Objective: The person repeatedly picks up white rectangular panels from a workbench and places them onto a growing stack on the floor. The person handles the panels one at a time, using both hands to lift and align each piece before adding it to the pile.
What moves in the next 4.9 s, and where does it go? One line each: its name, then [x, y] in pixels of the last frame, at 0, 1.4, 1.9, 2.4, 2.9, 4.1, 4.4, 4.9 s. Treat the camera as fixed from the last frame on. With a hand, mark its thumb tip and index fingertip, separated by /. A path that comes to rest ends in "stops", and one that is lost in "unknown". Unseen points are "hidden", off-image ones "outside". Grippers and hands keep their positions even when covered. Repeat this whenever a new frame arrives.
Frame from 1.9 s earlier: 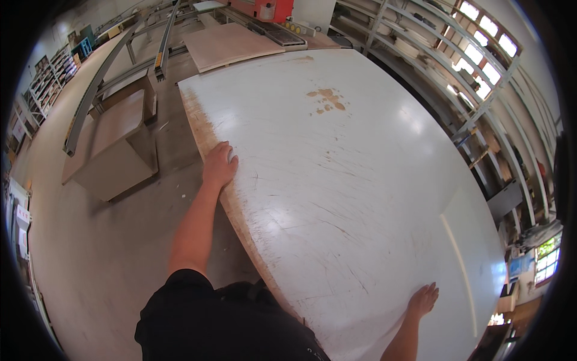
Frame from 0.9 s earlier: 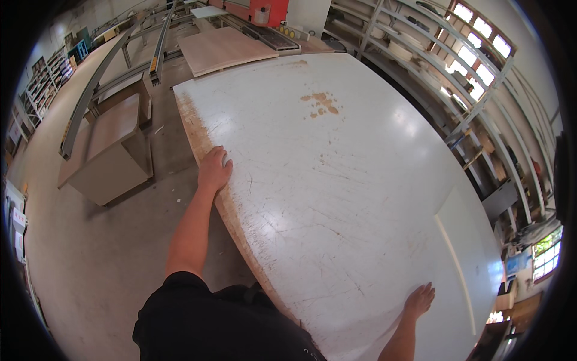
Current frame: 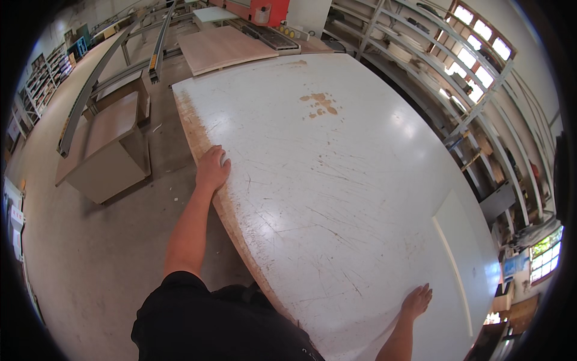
white panel with small label: [215, 14] [215, 14] [215, 14] [215, 14] hidden [303, 83] [289, 74] [292, 95]
left hand: [227, 160]/[223, 153] [227, 161]/[223, 153] [227, 161]/[222, 154] [227, 161]/[224, 154] [281, 152]/[284, 148] [271, 119]/[276, 123] [280, 153]/[283, 154] [264, 104]/[272, 109]
right hand: [420, 288]/[428, 286] [421, 288]/[428, 286] [421, 288]/[428, 286] [422, 285]/[427, 284] [400, 272]/[407, 267] [364, 270]/[374, 269] [347, 187]/[352, 188] [381, 208]/[379, 213]

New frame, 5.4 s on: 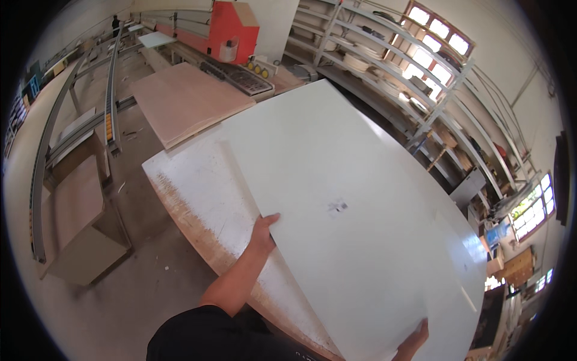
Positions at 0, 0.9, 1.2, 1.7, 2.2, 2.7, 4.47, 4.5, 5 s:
left hand: [276, 211]/[281, 205] outside outside unknown

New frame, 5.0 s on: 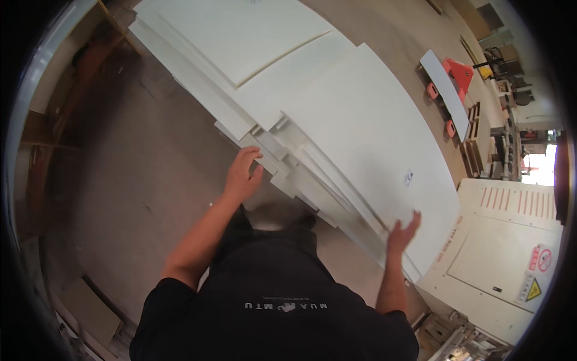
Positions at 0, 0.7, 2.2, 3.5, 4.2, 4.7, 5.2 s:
white panel with yellow sticker: hidden hidden hidden hidden hidden [31, 155] [101, 79]
left hand: [255, 169]/[253, 156] [144, 262]/[145, 260] [51, 245]/[53, 243] unknown
right hand: [396, 222]/[411, 212] [186, 163]/[189, 160] [22, 187]/[22, 188] [18, 143]/[23, 142] [69, 245]/[77, 241] [110, 292]/[118, 291] [203, 256]/[210, 256]

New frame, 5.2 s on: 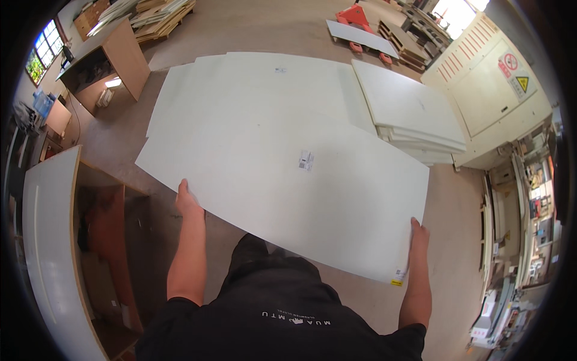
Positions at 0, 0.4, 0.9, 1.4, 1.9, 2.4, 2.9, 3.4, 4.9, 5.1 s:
white panel with yellow sticker: [293, 176] [276, 103] [266, 82] [272, 93] [268, 86] [261, 83] [231, 96] stops
left hand: [182, 178]/[187, 179] [180, 151]/[187, 160] [176, 150]/[178, 167] [148, 147]/[154, 160] [156, 140]/[157, 157] [176, 142]/[166, 152] [250, 297]/[251, 300] [242, 349]/[245, 345] unknown
right hand: [413, 218]/[409, 222] [385, 140]/[387, 149] [359, 112]/[371, 106] [339, 122]/[344, 110] [342, 113]/[348, 102] [348, 110]/[352, 100] [292, 128]/[287, 108] [218, 252]/[204, 240] outside outside

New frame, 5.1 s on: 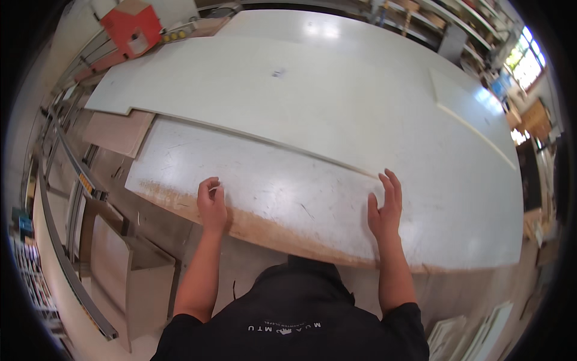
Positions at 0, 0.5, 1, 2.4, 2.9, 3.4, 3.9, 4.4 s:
long white panel with label: [279, 95] [295, 93] [300, 96] [300, 96] hidden hidden hidden hidden
white panel with barcode label: [113, 90] [113, 90] [147, 76] [310, 103] [299, 93] [289, 118] [266, 222] [265, 271]
left hand: [221, 189]/[218, 180] [200, 176]/[200, 171] [176, 122]/[185, 131] [326, 177]/[321, 194] [340, 185]/[334, 192] [276, 227]/[278, 230] [267, 263]/[279, 251] [262, 295]/[274, 278]
right hand: [376, 197]/[384, 177] [349, 150]/[348, 133] [290, 134]/[287, 117] [430, 174]/[437, 182] [382, 68]/[384, 68] [359, 74]/[365, 80] [385, 144]/[390, 149] [409, 188]/[411, 192]

